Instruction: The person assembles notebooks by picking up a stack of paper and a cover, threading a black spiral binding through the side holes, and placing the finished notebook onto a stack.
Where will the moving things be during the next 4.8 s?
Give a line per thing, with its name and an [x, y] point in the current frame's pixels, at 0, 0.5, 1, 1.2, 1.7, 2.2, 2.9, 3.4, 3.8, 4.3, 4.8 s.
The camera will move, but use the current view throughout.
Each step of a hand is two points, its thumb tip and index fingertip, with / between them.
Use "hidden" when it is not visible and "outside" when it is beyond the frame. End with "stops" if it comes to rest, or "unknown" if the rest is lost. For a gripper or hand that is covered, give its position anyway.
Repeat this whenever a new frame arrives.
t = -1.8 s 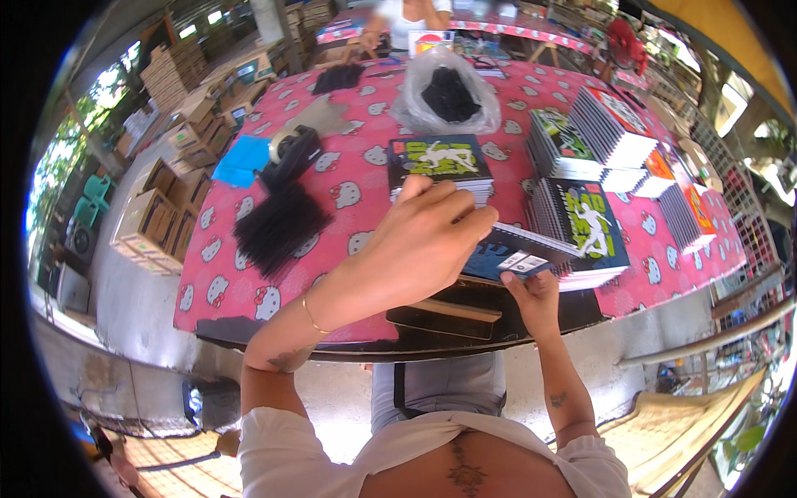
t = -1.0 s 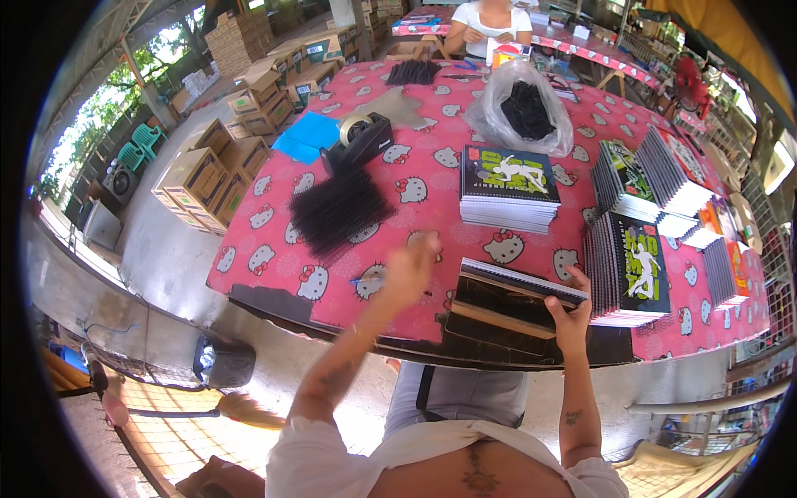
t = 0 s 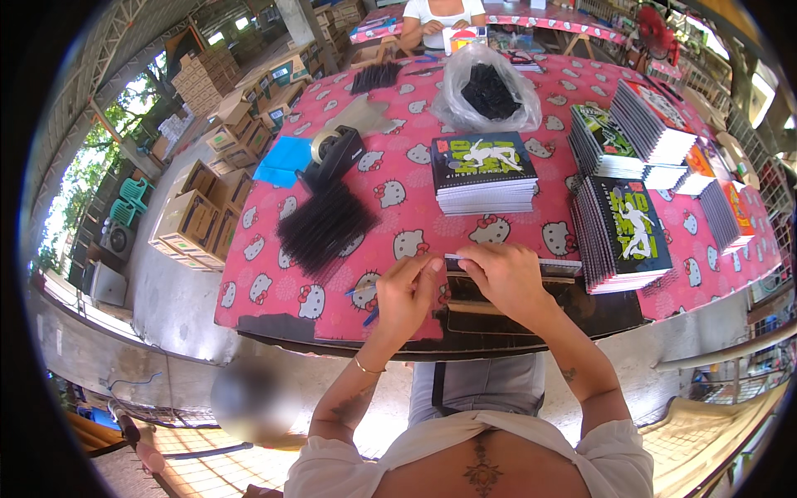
badminton-cover notebook: [513, 269] [517, 271] [513, 265] [514, 265] [518, 268] [514, 271] [520, 273] [509, 269] [510, 272] [513, 271] [496, 268]
black spiral binding coil: [396, 274] [410, 263] [423, 257] [430, 254] [454, 255] [480, 258] [510, 262] [531, 260] [545, 264] [528, 259] [516, 260]
left hand: [436, 265]/[433, 257] [447, 262]/[444, 247] [455, 262]/[451, 245] [478, 280]/[453, 232] [479, 275]/[454, 224] [491, 284]/[478, 228] [513, 313]/[497, 261] [513, 281]/[495, 226] [503, 268]/[498, 255] [516, 296]/[492, 239] [531, 285]/[511, 228]
right hand: [465, 264]/[465, 257] [483, 263]/[481, 254] [495, 261]/[490, 255] [492, 261]/[489, 254] [499, 266]/[493, 259] [523, 267]/[512, 254] [528, 268]/[529, 238] [526, 274]/[531, 261] [521, 277]/[521, 263] [518, 274]/[523, 263] [523, 280]/[518, 265]

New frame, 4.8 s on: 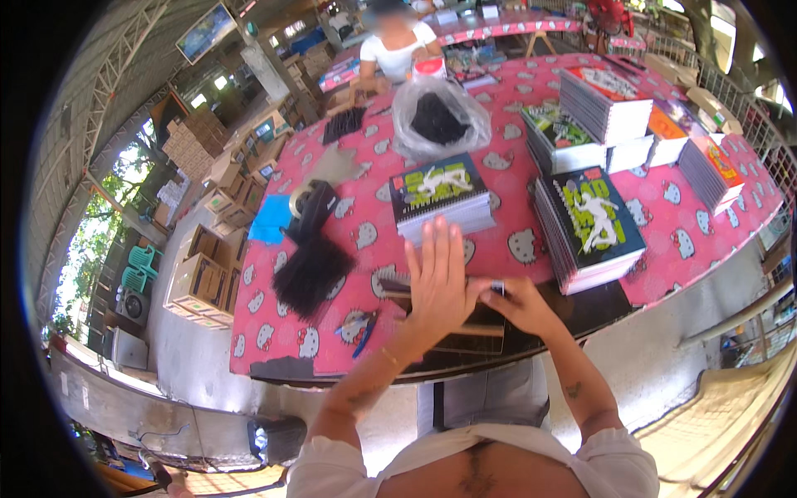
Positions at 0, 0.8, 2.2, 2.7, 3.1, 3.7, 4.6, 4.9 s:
badminton-cover notebook: [443, 291] [436, 291] [562, 209] [576, 209] [593, 208] [586, 210] stops
badminton-cover notebook: [437, 186] [437, 186] [437, 186] [437, 186] [438, 183] [471, 262] [474, 271] [447, 290]
black spiral binding coil: [441, 283] [439, 279] hidden [555, 229] [640, 199] [631, 202] hidden hidden
left hand: [492, 299]/[459, 250] [487, 309]/[473, 271] [575, 185]/[586, 131] [565, 172]/[562, 153] [439, 207]/[439, 194] [453, 245]/[461, 228] [453, 268]/[460, 249] [405, 298]/[398, 267]
right hand: [483, 296]/[476, 283] [482, 297]/[474, 279] [579, 246]/[589, 203] [588, 220]/[612, 186] [552, 257]/[569, 229] [491, 282]/[497, 257] [493, 290]/[497, 263] [483, 295]/[500, 250]

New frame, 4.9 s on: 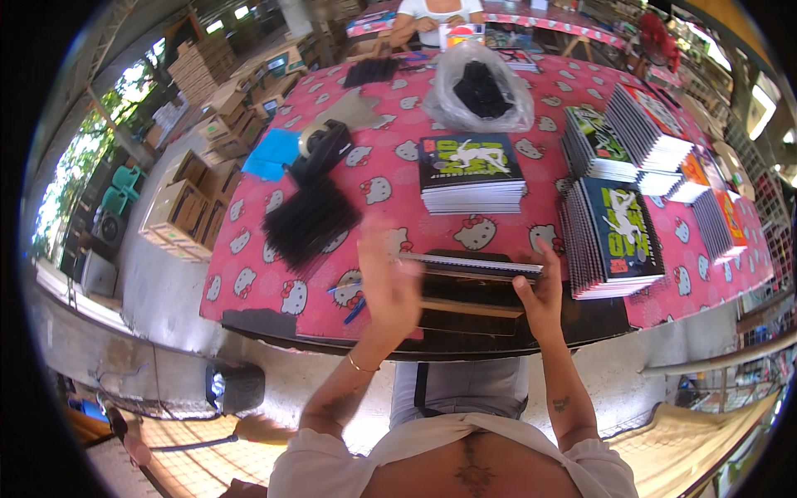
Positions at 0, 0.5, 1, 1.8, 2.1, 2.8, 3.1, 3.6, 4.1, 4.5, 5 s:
badminton-cover notebook: [471, 270] [489, 278] [490, 275] [494, 277] [494, 277] [494, 273] [487, 278] [494, 277] [493, 273] [512, 277] [491, 272]
black spiral binding coil: hidden [315, 225] [369, 277] [380, 273] [394, 267] [410, 260] [427, 260] [452, 262] [463, 257] [487, 268] [482, 261]
left hand: [430, 270]/[427, 235] [334, 226]/[327, 215] [406, 278]/[407, 263] [422, 273]/[420, 257] [431, 268]/[425, 253] [457, 281]/[421, 229] [476, 291]/[448, 235] [499, 278]/[475, 221] [515, 307]/[503, 250] [504, 283]/[499, 256] [515, 302]/[502, 242]
right hand: [505, 283]/[530, 241] [530, 284]/[553, 240] [439, 270]/[441, 262] [442, 272]/[442, 264] [467, 272]/[464, 266] [470, 269]/[468, 265] [504, 277]/[494, 262] [511, 268]/[500, 254] [515, 269]/[510, 233] [537, 281]/[542, 264] [518, 280]/[520, 269]

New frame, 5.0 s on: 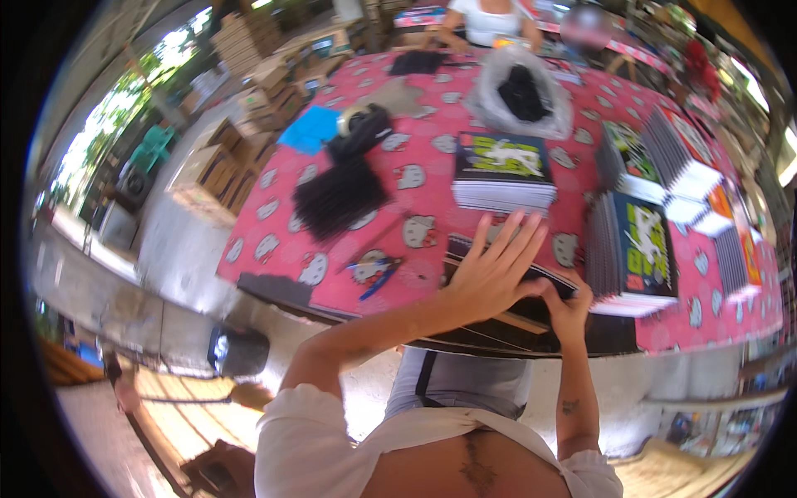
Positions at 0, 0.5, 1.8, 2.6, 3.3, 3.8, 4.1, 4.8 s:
badminton-cover notebook: [513, 270] [504, 272] [511, 271] [676, 200] hidden hidden hidden hidden
badminton-cover notebook: [503, 159] [503, 159] [503, 159] [503, 159] [500, 156] [542, 254] [531, 269] [523, 274]
black spiral binding coil: [507, 258] [507, 262] [516, 262] [632, 196] [621, 244] stops
black spiral binding coil: [372, 243] [372, 243] hidden hidden hidden hidden hidden [377, 225]
left hand: [532, 304]/[528, 241] [530, 310]/[525, 246] [550, 284]/[550, 272] [619, 220]/[639, 219] [498, 182]/[503, 172] [542, 227]/[562, 221] [519, 260]/[539, 251] [384, 207]/[379, 204]
right hand: [538, 283]/[542, 272] [535, 286]/[534, 270] [565, 293]/[563, 279] [657, 295]/[686, 274] [689, 318]/[709, 303] [550, 292]/[560, 275] [539, 300]/[559, 274] [554, 285]/[593, 246]

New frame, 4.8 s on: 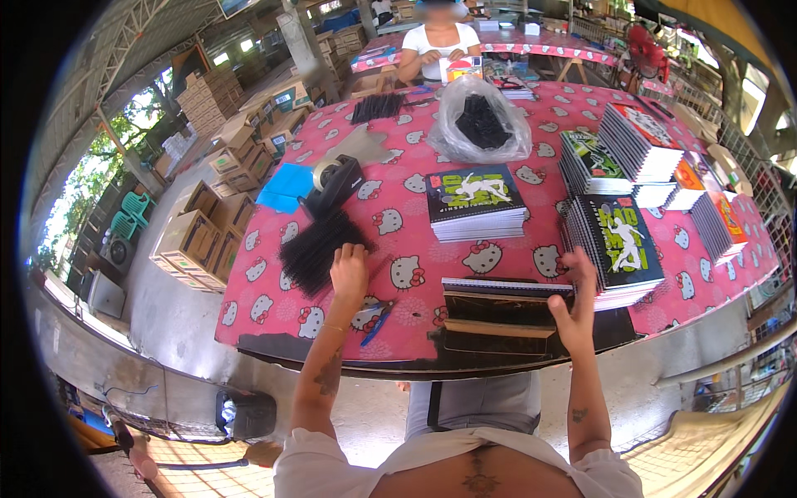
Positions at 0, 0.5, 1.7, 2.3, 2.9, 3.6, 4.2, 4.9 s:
black spiral binding coil: [362, 274] [393, 289] [396, 278] [396, 274] [407, 273] [429, 274] [436, 272] [469, 278]
left hand: [366, 255]/[361, 253] [424, 293]/[428, 274] [433, 282]/[434, 269] [437, 283]/[436, 271] [445, 282]/[441, 270] [477, 322]/[455, 276] [494, 331]/[483, 282] [502, 304]/[503, 263]
right hand: [539, 296]/[568, 252] [455, 282]/[455, 273] [451, 280]/[454, 272] [446, 282]/[451, 275] [476, 287]/[474, 274] [498, 291]/[493, 275] [506, 293]/[499, 276] [526, 299]/[530, 282]

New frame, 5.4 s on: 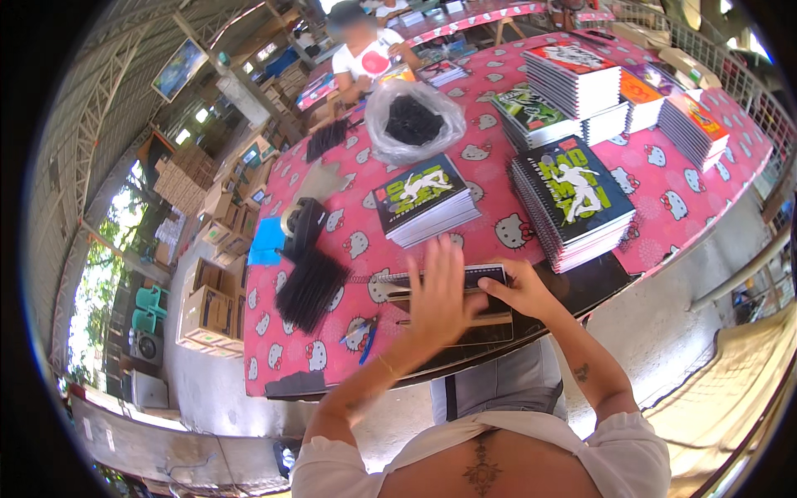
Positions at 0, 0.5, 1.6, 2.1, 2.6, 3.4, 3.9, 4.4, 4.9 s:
badminton-cover notebook: [446, 281] [439, 282] [442, 285] [507, 145] [579, 188] [567, 179] stops
badminton-cover notebook: [420, 190] [420, 190] [420, 190] [420, 190] [420, 190] [419, 190] [464, 251] [472, 277] [455, 275]
black spiral binding coil: [413, 275] [423, 271] [436, 278] [490, 143] [613, 175] [597, 162] [601, 166] hidden hidden
left hand: [482, 304]/[451, 259] [495, 293]/[461, 243] [474, 278]/[469, 271] [504, 172]/[486, 134] [568, 164]/[564, 142] [388, 206]/[387, 196] [412, 235]/[414, 223] [429, 288]/[429, 258] [332, 292]/[331, 288]
right hand: [477, 282]/[476, 271] [480, 287]/[475, 271] [488, 278]/[491, 270] [523, 283]/[570, 173] [609, 180]/[610, 153] [530, 230]/[544, 182] [498, 270]/[516, 237] [493, 288]/[498, 252] [479, 273]/[492, 220]

